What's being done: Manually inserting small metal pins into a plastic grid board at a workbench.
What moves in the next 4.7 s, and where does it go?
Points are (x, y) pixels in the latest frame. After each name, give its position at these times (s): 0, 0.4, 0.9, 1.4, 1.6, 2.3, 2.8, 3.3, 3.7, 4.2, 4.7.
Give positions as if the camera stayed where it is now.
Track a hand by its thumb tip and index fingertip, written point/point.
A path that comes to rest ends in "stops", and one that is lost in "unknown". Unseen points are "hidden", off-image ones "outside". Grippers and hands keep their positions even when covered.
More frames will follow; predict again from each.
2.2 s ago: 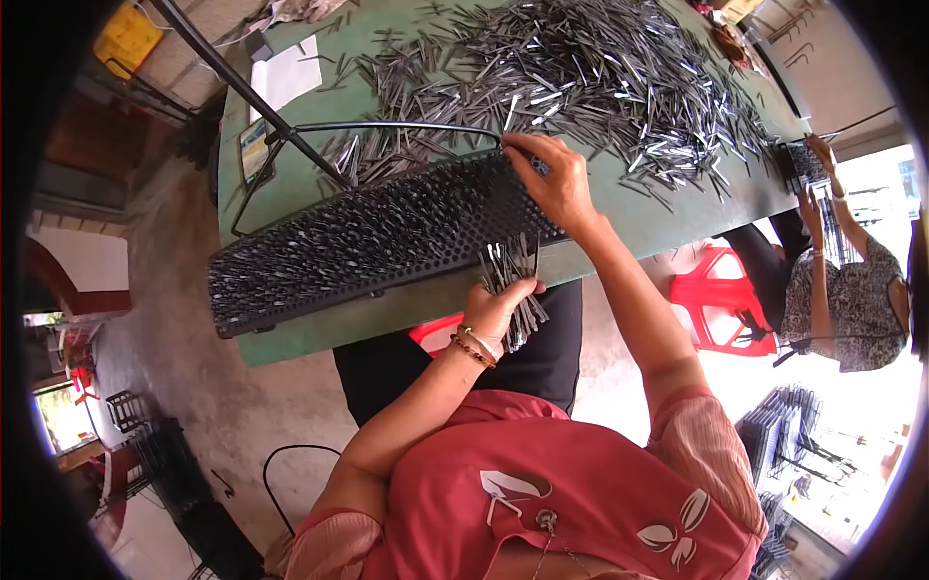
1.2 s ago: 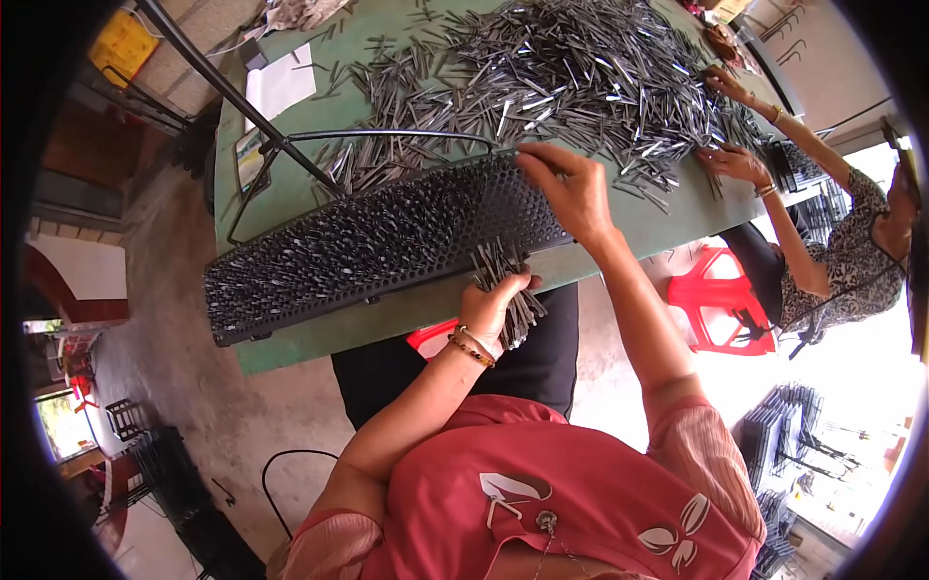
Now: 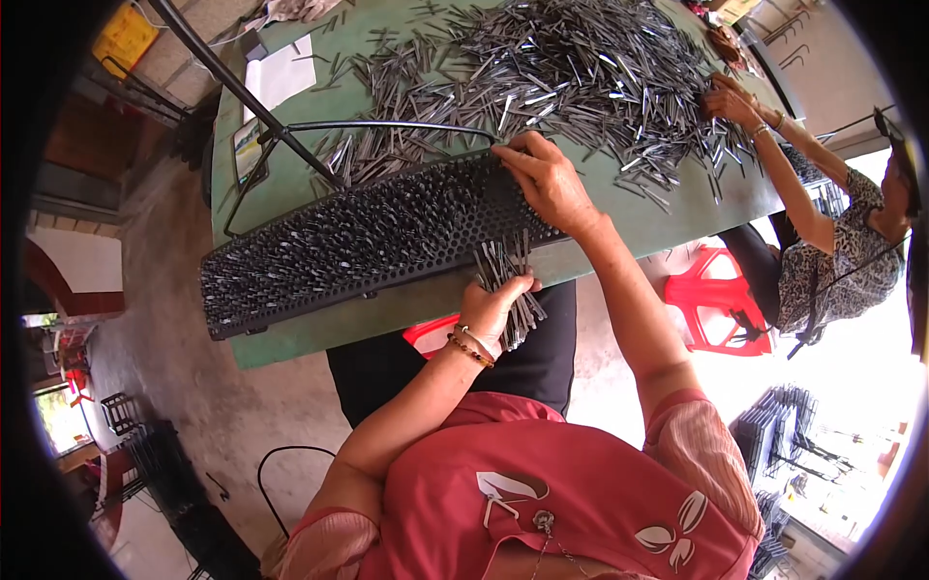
right hand: (512, 171)/(500, 151) (516, 170)/(497, 151) (521, 217)/(528, 209) (530, 150)/(533, 143) (526, 146)/(527, 136) (520, 161)/(519, 150) (519, 164)/(521, 154) (513, 233)/(515, 233) (515, 152)/(516, 146) (507, 161)/(507, 153) (497, 170)/(500, 161)

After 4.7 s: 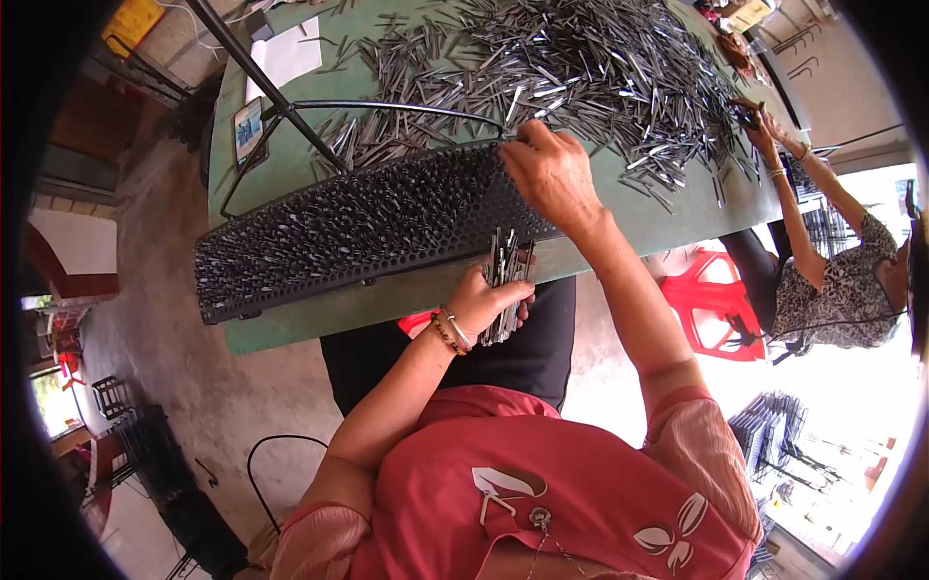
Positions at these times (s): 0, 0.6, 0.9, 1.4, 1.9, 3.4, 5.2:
right hand: (505, 160)/(509, 151) (511, 161)/(509, 151) (512, 170)/(513, 154) (527, 173)/(530, 170) (527, 146)/(529, 139) (535, 145)/(533, 128) (504, 226)/(504, 210)

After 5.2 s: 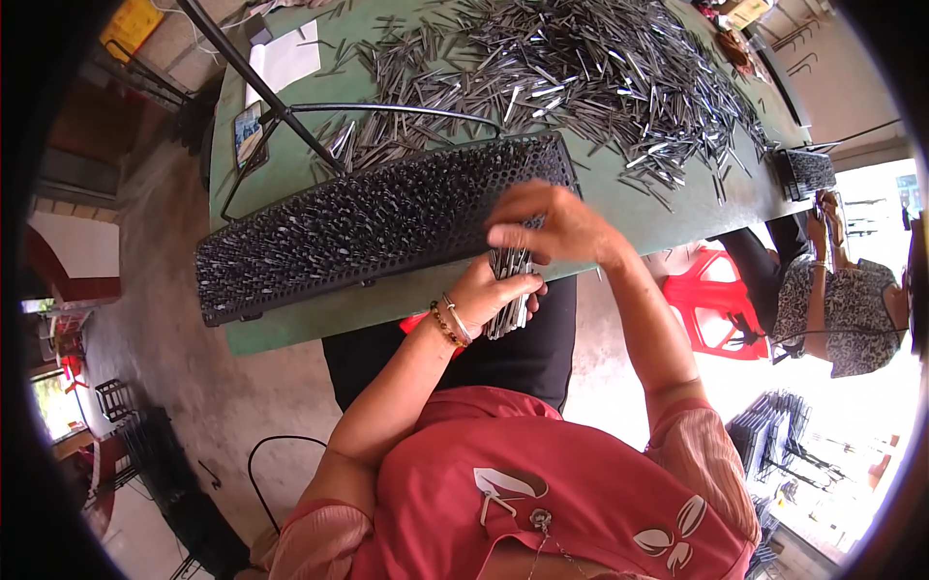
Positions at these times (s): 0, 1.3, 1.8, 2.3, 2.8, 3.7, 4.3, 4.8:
right hand: (503, 226)/(503, 210) (538, 151)/(543, 142) (536, 159)/(534, 147) (536, 166)/(535, 152) (563, 148)/(566, 145) (538, 172)/(543, 164) (578, 126)/(579, 122) (550, 146)/(552, 137)

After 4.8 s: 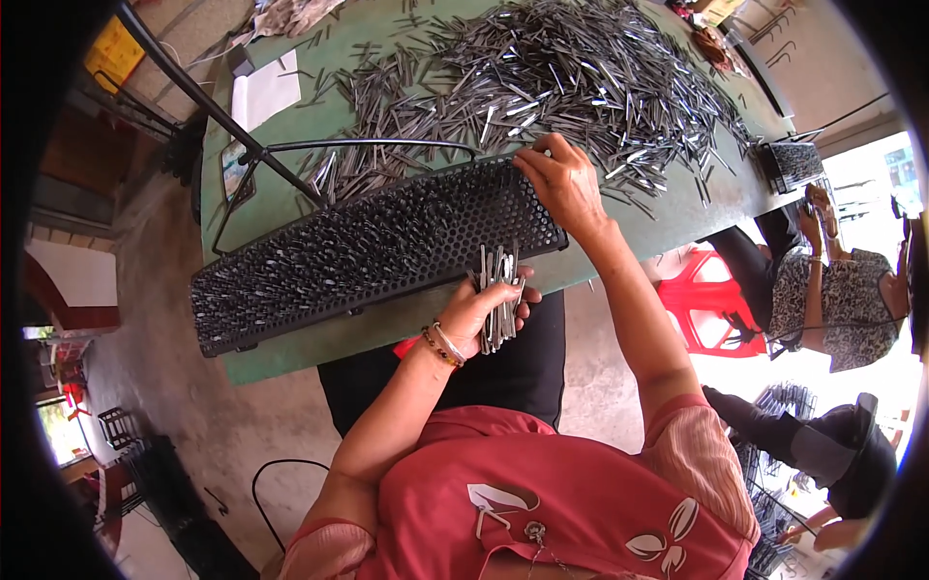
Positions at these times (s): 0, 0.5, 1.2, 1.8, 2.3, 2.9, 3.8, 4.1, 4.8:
right hand: (524, 165)/(525, 155) (525, 170)/(525, 160) (551, 146)/(553, 141) (517, 191)/(523, 188) (514, 228)/(516, 231) (560, 140)/(563, 138) (508, 213)/(514, 211) (496, 214)/(500, 219) (475, 185)/(474, 174)

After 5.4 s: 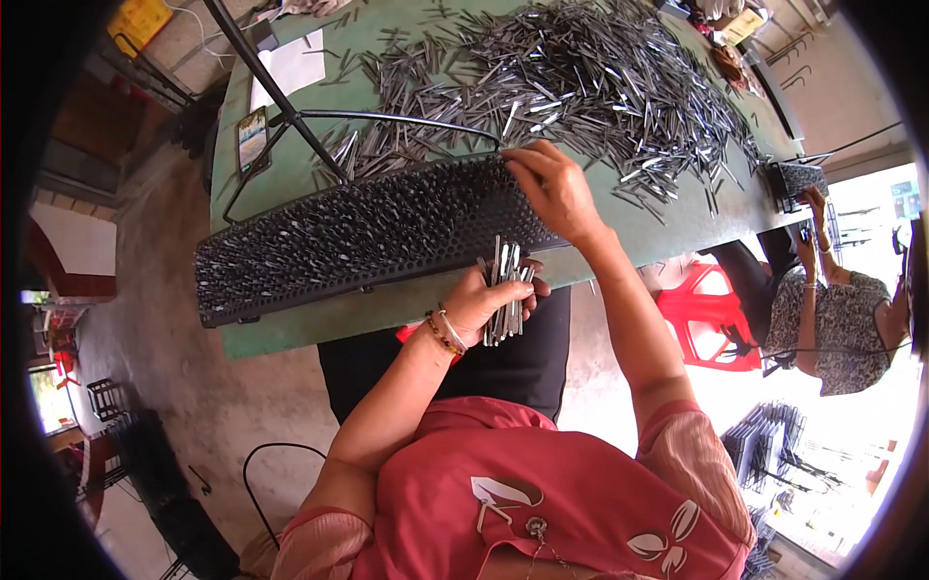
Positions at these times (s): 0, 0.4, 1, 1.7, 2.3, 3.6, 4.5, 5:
bundle of metal pins: (504, 291) (513, 296) (504, 287) (500, 291) (499, 291) (499, 293) (496, 294) (489, 279)
left hand: (529, 289)/(538, 270) (538, 293)/(547, 275) (526, 277)/(536, 265) (521, 281)/(532, 271) (522, 283)/(533, 272) (522, 282)/(533, 273) (520, 281)/(532, 271) (508, 259)/(515, 261)
right hand: (507, 177)/(504, 161) (510, 244)/(512, 241) (533, 154)/(535, 159) (524, 156)/(529, 153) (518, 170)/(521, 162) (500, 186)/(510, 180) (528, 165)/(533, 154) (526, 230)/(524, 222)

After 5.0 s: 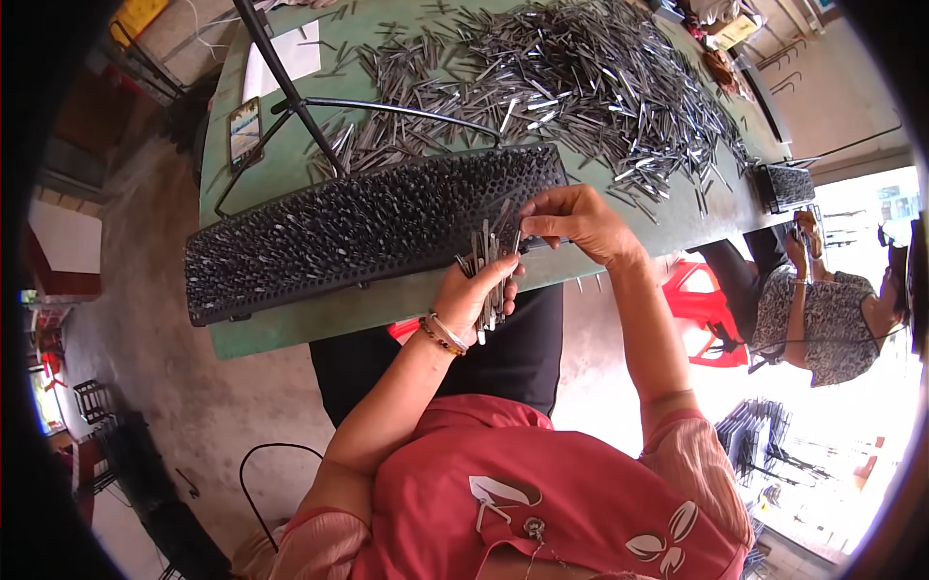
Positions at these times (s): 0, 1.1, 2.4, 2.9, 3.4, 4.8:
bundle of metal pins: (489, 275) (496, 282) (489, 281) (493, 289) (493, 287) (493, 295)
left hand: (509, 255)/(515, 257) (516, 261)/(515, 262) (508, 254)/(511, 253) (518, 268)/(522, 261) (519, 275)/(524, 263) (513, 278)/(520, 270)
right hand: (527, 227)/(524, 219) (537, 167)/(540, 142) (521, 178)/(517, 166) (503, 174)/(498, 160) (532, 193)/(525, 180) (513, 180)/(512, 184)

